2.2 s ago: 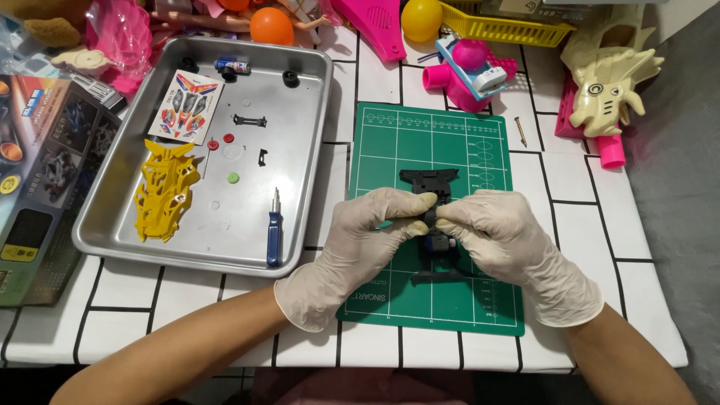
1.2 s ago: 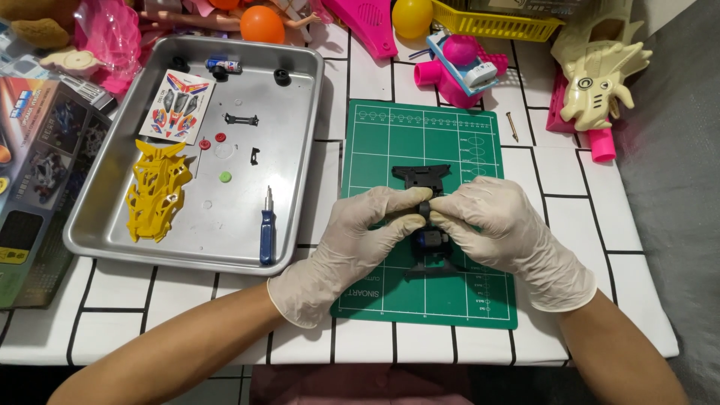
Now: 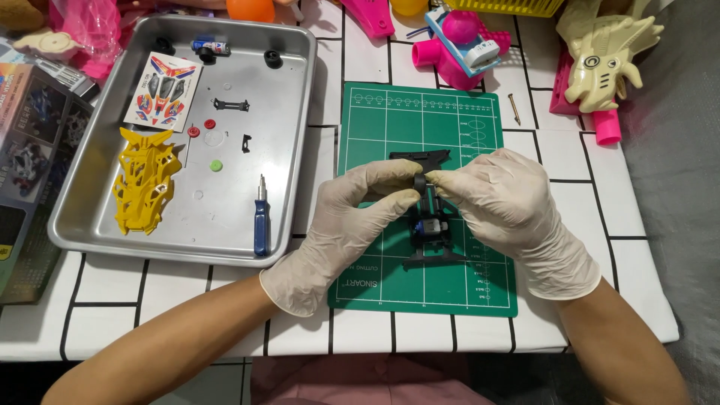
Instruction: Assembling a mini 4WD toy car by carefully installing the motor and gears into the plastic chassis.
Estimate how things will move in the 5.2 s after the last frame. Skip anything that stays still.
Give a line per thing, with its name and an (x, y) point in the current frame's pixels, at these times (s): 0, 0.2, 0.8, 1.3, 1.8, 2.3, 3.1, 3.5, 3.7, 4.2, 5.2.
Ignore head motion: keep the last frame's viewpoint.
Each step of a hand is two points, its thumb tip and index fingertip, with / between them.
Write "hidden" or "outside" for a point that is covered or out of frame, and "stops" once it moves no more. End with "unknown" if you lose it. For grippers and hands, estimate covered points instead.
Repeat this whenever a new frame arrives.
black toy wheel: (420, 183) (419, 183) (411, 177) (428, 185) hidden hidden hidden hidden hidden (461, 178) (461, 178)
black toy wheel: (272, 58) (272, 58) (272, 58) (272, 58) (272, 58) hidden hidden hidden hidden (399, 184) (398, 183)
thin metal axle: (430, 185) (430, 184) (439, 181) (444, 174) (448, 168) (461, 170) (449, 175) hidden hidden hidden hidden
left hand: (426, 196)/(421, 164) (427, 198)/(420, 165) (413, 180)/(417, 151) (427, 198)/(429, 158) (250, 62)/(264, 42) (275, 69)/(279, 56) (400, 198)/(406, 172) (406, 204)/(411, 181) (406, 200)/(411, 177) (405, 197)/(406, 169) (405, 195)/(405, 169)
right hand: (441, 178)/(432, 173) (443, 176)/(435, 174) (435, 189)/(437, 169) (431, 185)/(436, 173) (469, 178)/(455, 165) (479, 176)/(471, 169) (467, 176)/(461, 174) (459, 179)/(454, 175) (455, 181)/(449, 175) (461, 189)/(451, 167) (459, 187)/(454, 165)

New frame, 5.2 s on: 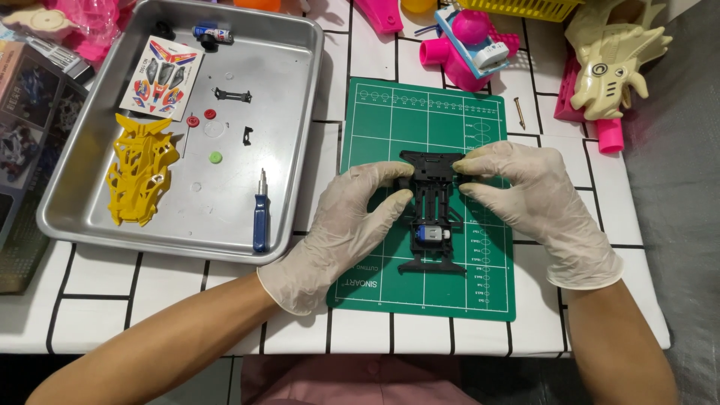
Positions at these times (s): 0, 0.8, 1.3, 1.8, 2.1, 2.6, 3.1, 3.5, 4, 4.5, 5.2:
black toy wheel: (403, 182) (398, 175) (398, 176) (399, 176) (398, 175) (391, 169) (396, 169) stops
left hand: (408, 195)/(410, 169) (403, 186)/(408, 164) (404, 188)/(407, 166) (407, 188)/(409, 164) (407, 184)/(411, 160) (396, 173)/(398, 145) (400, 176)/(402, 149) (405, 178)/(401, 155) stops
right hand: (461, 189)/(457, 166) (459, 181)/(460, 156) (460, 183)/(458, 159) (458, 179)/(460, 151) (455, 180)/(456, 153) (452, 186)/(455, 159) stops

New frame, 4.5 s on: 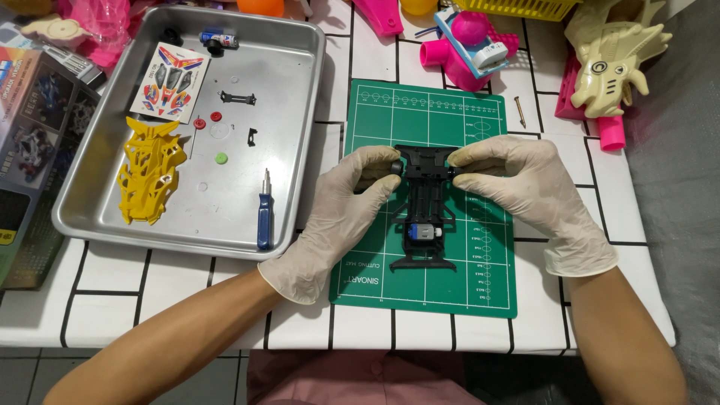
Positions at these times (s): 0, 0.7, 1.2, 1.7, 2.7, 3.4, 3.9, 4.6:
black toy car chassis: (424, 205) (423, 206) (421, 208) (419, 211) (415, 215) (415, 216) (417, 212) (415, 210)
black toy wheel: (457, 172) (456, 174) (454, 177) (450, 179) (442, 180) (441, 181) (443, 178) (443, 175)
black toy wheel: (396, 168) (396, 170) (395, 173) (393, 177) (388, 180) (388, 181) (393, 176) (391, 173)
left hand: (402, 177)/(400, 154) (404, 180)/(402, 154) (403, 183)/(399, 157) (401, 187)/(397, 163) (396, 191)/(391, 168) (395, 191)/(391, 170) (400, 184)/(402, 156) (394, 178)/(402, 157)
right hand: (454, 184)/(453, 159) (454, 187)/(452, 161) (450, 195)/(448, 164) (447, 191)/(445, 164) (439, 188)/(435, 167) stops

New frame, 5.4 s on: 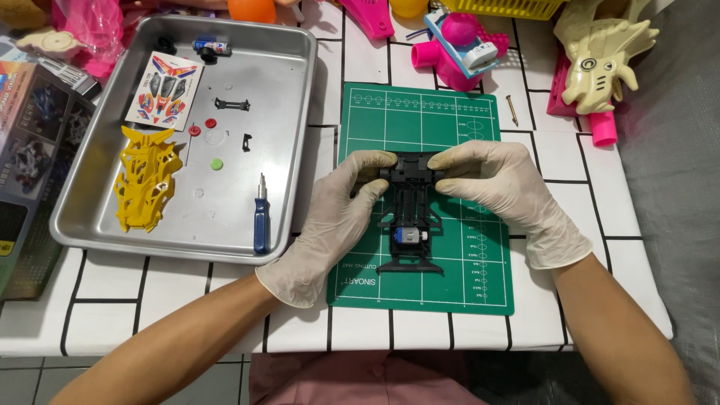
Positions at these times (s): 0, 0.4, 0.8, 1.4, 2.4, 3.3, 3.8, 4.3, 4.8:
left hand: (386, 178)/(393, 159) (391, 182)/(396, 158) (391, 181)/(395, 159) (403, 188)/(402, 161) (408, 193)/(404, 164) (388, 187)/(400, 165) (386, 193)/(398, 169) stops
right hand: (434, 190)/(432, 162) (434, 189)/(432, 161) (433, 188)/(431, 162) (438, 179)/(432, 153) (418, 189)/(410, 173) (445, 179)/(431, 164) (440, 191)/(432, 173) stops

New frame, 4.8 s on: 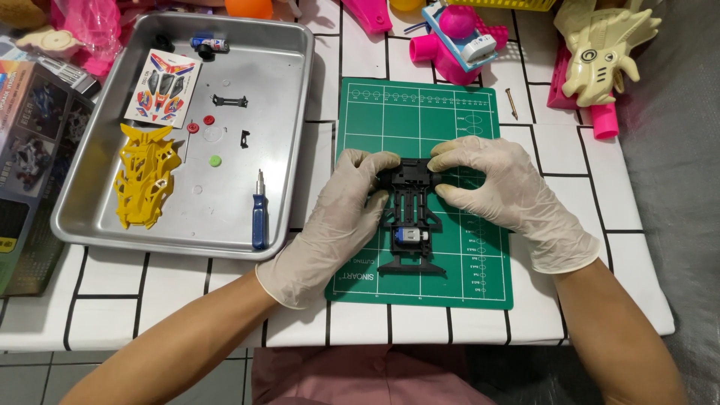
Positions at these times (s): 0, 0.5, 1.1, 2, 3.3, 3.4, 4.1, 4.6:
thin metal axle: (187, 149) (187, 149) (187, 149) hidden hidden hidden (288, 118) (419, 192)
left hand: (381, 193)/(396, 161) (388, 194)/(410, 163) (377, 149)/(385, 150) (215, 48)/(207, 98) (179, 141)/(164, 122) (177, 139)/(162, 119) (277, 126)/(272, 120) (404, 190)/(389, 197)
right hand: (438, 186)/(430, 167) (438, 187)/(430, 168) (438, 188)/(430, 167) (446, 166)/(438, 154) (447, 164)/(440, 155) (448, 164)/(440, 156) (446, 164)/(442, 151) (421, 206)/(422, 176)

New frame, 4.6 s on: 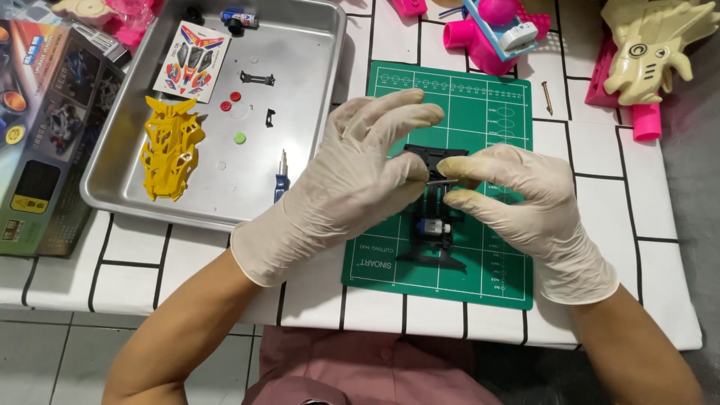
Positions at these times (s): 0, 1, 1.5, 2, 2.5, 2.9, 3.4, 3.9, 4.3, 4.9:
black toy wheel: (235, 27) hidden hidden (293, 26) (425, 160) (421, 172) (422, 181) stops
thin metal axle: (441, 182) (494, 144) (504, 139) (500, 139) (479, 153) (442, 174) (435, 179) (436, 180) stops
left hand: (427, 178)/(411, 184) outside (246, 28)/(235, 19) (294, 32)/(312, 21) (433, 175)/(439, 147) (413, 181)/(425, 150) (418, 186)/(431, 160) (418, 188)/(431, 160) stops
right hand: (443, 196)/(447, 165) (485, 153)/(487, 140) (498, 139)/(496, 133) (497, 138)/(492, 130) (477, 159)/(474, 142) (458, 182)/(449, 169) (452, 187)/(447, 175) (451, 188)/(444, 177) stops

